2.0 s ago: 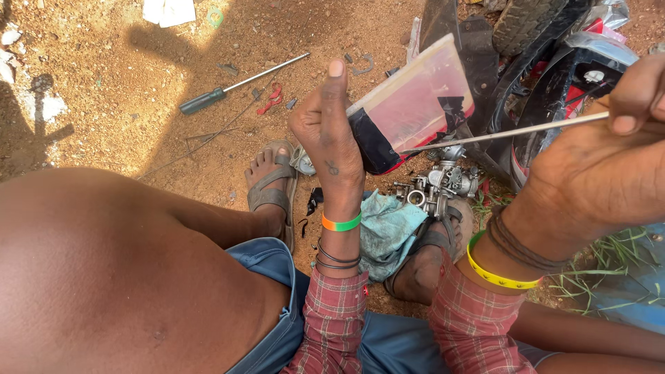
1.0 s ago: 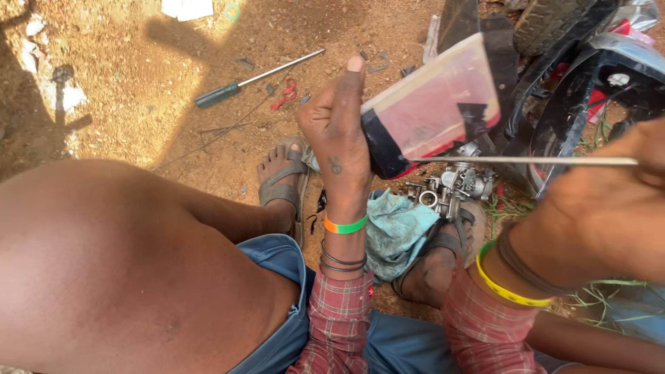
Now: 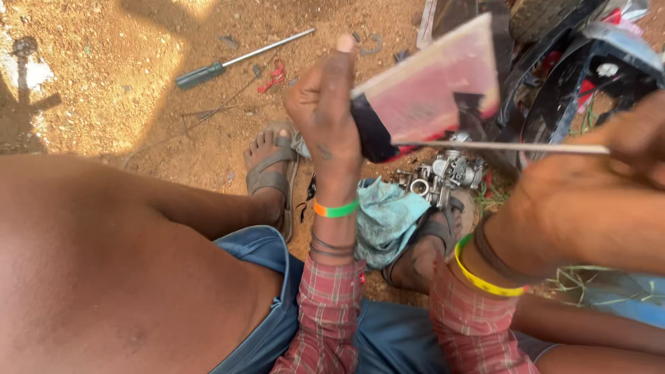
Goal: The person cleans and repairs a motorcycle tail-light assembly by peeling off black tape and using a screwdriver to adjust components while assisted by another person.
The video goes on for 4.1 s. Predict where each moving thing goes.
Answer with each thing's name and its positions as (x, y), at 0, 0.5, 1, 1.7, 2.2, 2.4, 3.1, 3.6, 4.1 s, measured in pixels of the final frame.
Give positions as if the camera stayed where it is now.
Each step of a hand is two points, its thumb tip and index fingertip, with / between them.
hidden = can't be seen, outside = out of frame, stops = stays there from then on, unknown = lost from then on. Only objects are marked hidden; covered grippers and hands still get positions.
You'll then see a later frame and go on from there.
red and clear tail-light lens: (428, 91) (430, 105) (442, 91) (424, 95) (432, 79) (410, 85) (413, 83) (409, 76) (423, 78)
long screwdriver with dark green handle: (535, 148) (528, 171) (566, 196) (558, 207) (552, 200) (528, 200) (530, 203) (543, 222) (456, 186)
left hand: (337, 53)/(331, 114) (350, 63)/(347, 114) (353, 59)/(342, 114) (331, 72)/(335, 125) (325, 78)/(342, 123) (310, 87)/(332, 124) (311, 84)/(332, 122) (299, 84)/(321, 115) (301, 85)/(324, 126)
right hand: outside/(645, 181) outside/(657, 232) outside/(663, 254) outside/(664, 264) outside/(650, 259) outside/(654, 262) (642, 277)/(644, 267) (637, 280)/(647, 268) (610, 280)/(632, 265)

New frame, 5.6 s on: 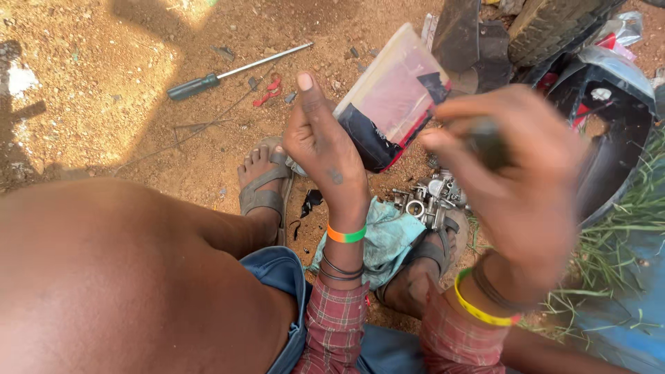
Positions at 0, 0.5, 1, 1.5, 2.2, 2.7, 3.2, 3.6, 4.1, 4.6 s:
red and clear tail-light lens: (393, 100) (366, 89) (324, 87) (327, 73) (332, 83) (386, 49) (460, 44) (505, 40) (409, 53) (459, 11)
long screwdriver with dark green handle: (484, 143) (397, 135) (413, 134) (363, 127) (379, 131) (458, 101) (525, 103) (537, 123) (603, 165) (537, 119)
left hand: (306, 85)/(330, 128) (294, 81)/(320, 114) (253, 95)/(288, 123) (281, 93)/(308, 115) (281, 93)/(308, 97) (401, 79)/(399, 90) (471, 133)/(476, 104) (497, 118)/(500, 101) (424, 83)/(424, 81) (443, 106)/(443, 89)
right hand: (443, 136)/(466, 108) (366, 138)/(374, 123) (363, 143)/(377, 146) (338, 127)/(344, 115) (335, 134)/(338, 119) (433, 84)/(438, 73) (517, 94)/(529, 74) (551, 95)/(562, 86) (632, 104)/(633, 110) (477, 75)/(497, 55)

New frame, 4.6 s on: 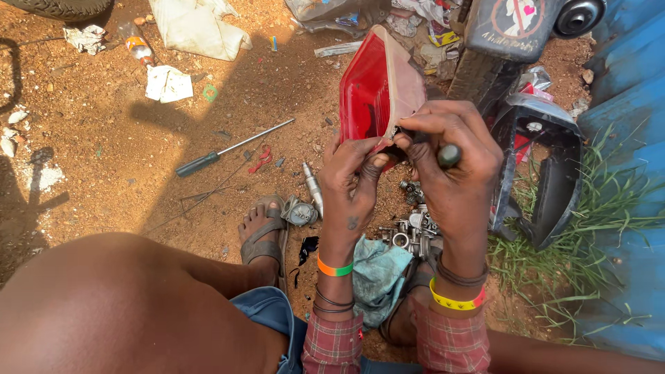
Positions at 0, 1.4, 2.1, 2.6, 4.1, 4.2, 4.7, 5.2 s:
red and clear tail-light lens: (380, 89) (372, 116) (361, 123) (380, 95) (366, 99) (370, 94) (396, 115) (311, 109)
long screwdriver with dark green handle: (448, 156) (483, 189) (430, 172) (439, 157) (414, 170) (415, 167) (432, 194) (422, 186)
scrap of black tape: hidden (434, 171) (292, 192) (204, 205) stops
left hand: (386, 156)/(384, 143) (334, 147)/(345, 132) (329, 165)/(329, 165) (406, 172)/(363, 153) (381, 159)/(354, 144) (386, 159)/(362, 145) (368, 152)/(365, 142) (300, 144)/(292, 128)
right hand: (398, 132)/(406, 117) (447, 139)/(489, 126) (378, 163)/(386, 144) (403, 139)/(408, 141) (375, 151)/(377, 136) (386, 140)/(383, 139) (411, 147)/(417, 152) (401, 150)/(394, 156)

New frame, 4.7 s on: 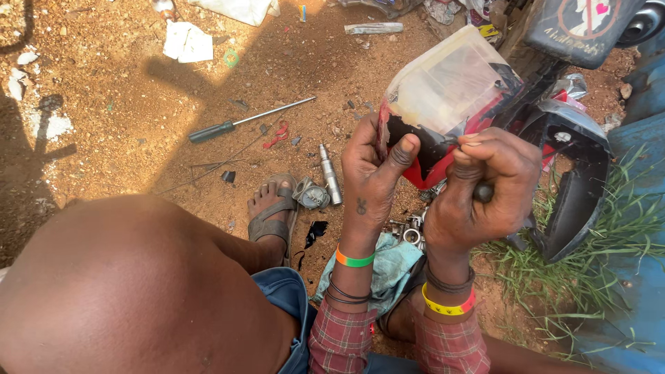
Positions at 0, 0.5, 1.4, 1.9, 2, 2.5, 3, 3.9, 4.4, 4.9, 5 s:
red and clear tail-light lens: (449, 102) (352, 86) (355, 80) (273, 118) (255, 147) (311, 114) (298, 124) (374, 123) (380, 129) (391, 127) (394, 128)
long screwdriver with dark green handle: (483, 192) (476, 182) (428, 164) (375, 192) (386, 196) (381, 163) (398, 184) (509, 227) (507, 221) (538, 214) (541, 209)
left hand: (414, 139)/(407, 128) (336, 122)/(327, 104) (369, 120)/(352, 129) (252, 122)/(264, 123) (233, 130)/(240, 126) (316, 118)/(300, 93) (274, 121)/(269, 111) (291, 130)/(321, 156) (313, 128)/(325, 156) (317, 124)/(331, 162) (333, 130)/(336, 163)
right hand: (467, 138)/(472, 145) (459, 141)/(448, 146) (382, 139)/(390, 139) (329, 181)/(337, 184) (332, 189)/(339, 192) (344, 150)/(352, 125) (397, 136)/(387, 139) (652, 277)/(633, 279) (633, 284)/(621, 291) (611, 321)/(596, 324) (602, 334)/(590, 336)

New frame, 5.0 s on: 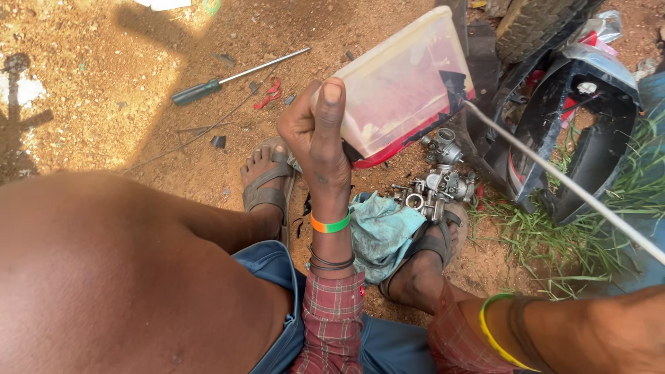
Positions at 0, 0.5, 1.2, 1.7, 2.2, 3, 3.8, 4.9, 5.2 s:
red and clear tail-light lens: (401, 87) (383, 77) (346, 82) (380, 78) (398, 87) (391, 101) (381, 93) (434, 87) (436, 118)
long screwdriver with dark green handle: (569, 183) (480, 157) (408, 124) (484, 123) (475, 138) hidden hidden hidden hidden
left hand: (328, 91)/(334, 130) (334, 93)/(328, 136) (312, 88)/(311, 137) (327, 90)/(329, 132) (336, 105)/(332, 143) (353, 118)/(333, 152) (378, 108)/(342, 142) (370, 100)/(363, 138) (356, 107)/(350, 138)
right hand: (630, 324)/(614, 324) (512, 356)/(519, 337) (475, 253)/(437, 229) (628, 255)/(584, 220) (586, 326)/(523, 280) (441, 98)/(450, 89) (433, 93)/(438, 83) (542, 124)/(542, 128) (541, 121)/(550, 142)

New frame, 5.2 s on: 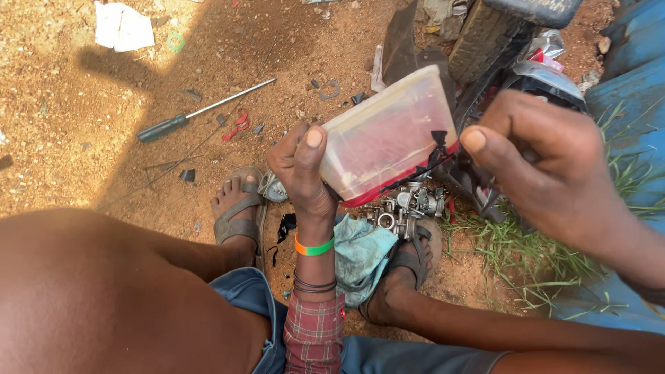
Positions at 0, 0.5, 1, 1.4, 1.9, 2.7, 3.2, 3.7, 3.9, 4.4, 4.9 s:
red and clear tail-light lens: (389, 137) (380, 128) (370, 116) (341, 107) (353, 112) (341, 107) (351, 120) (366, 139) (367, 141) (377, 145) (390, 135)
long screwdriver with dark green handle: hidden hidden hidden hidden hidden hidden hidden (537, 111) (542, 101) (555, 81) hidden
left hand: (312, 133)/(311, 160) (311, 125)/(312, 160) (306, 118)/(312, 159) (255, 125)/(284, 112) (276, 133)/(299, 156) (280, 137)/(308, 157) (264, 118)/(289, 104) (292, 108)/(328, 103) (301, 103)/(336, 107) (306, 104)/(347, 103) (314, 110)/(347, 104)
right hand: (478, 136)/(489, 155) (443, 151)/(438, 133) (435, 131)/(440, 123) (405, 168)/(399, 157) (410, 134)/(405, 118) (398, 131)/(408, 129) (386, 135)/(394, 115) (397, 131)/(395, 114) (414, 143)/(395, 120) (420, 137)/(395, 107) (459, 85)/(459, 65)

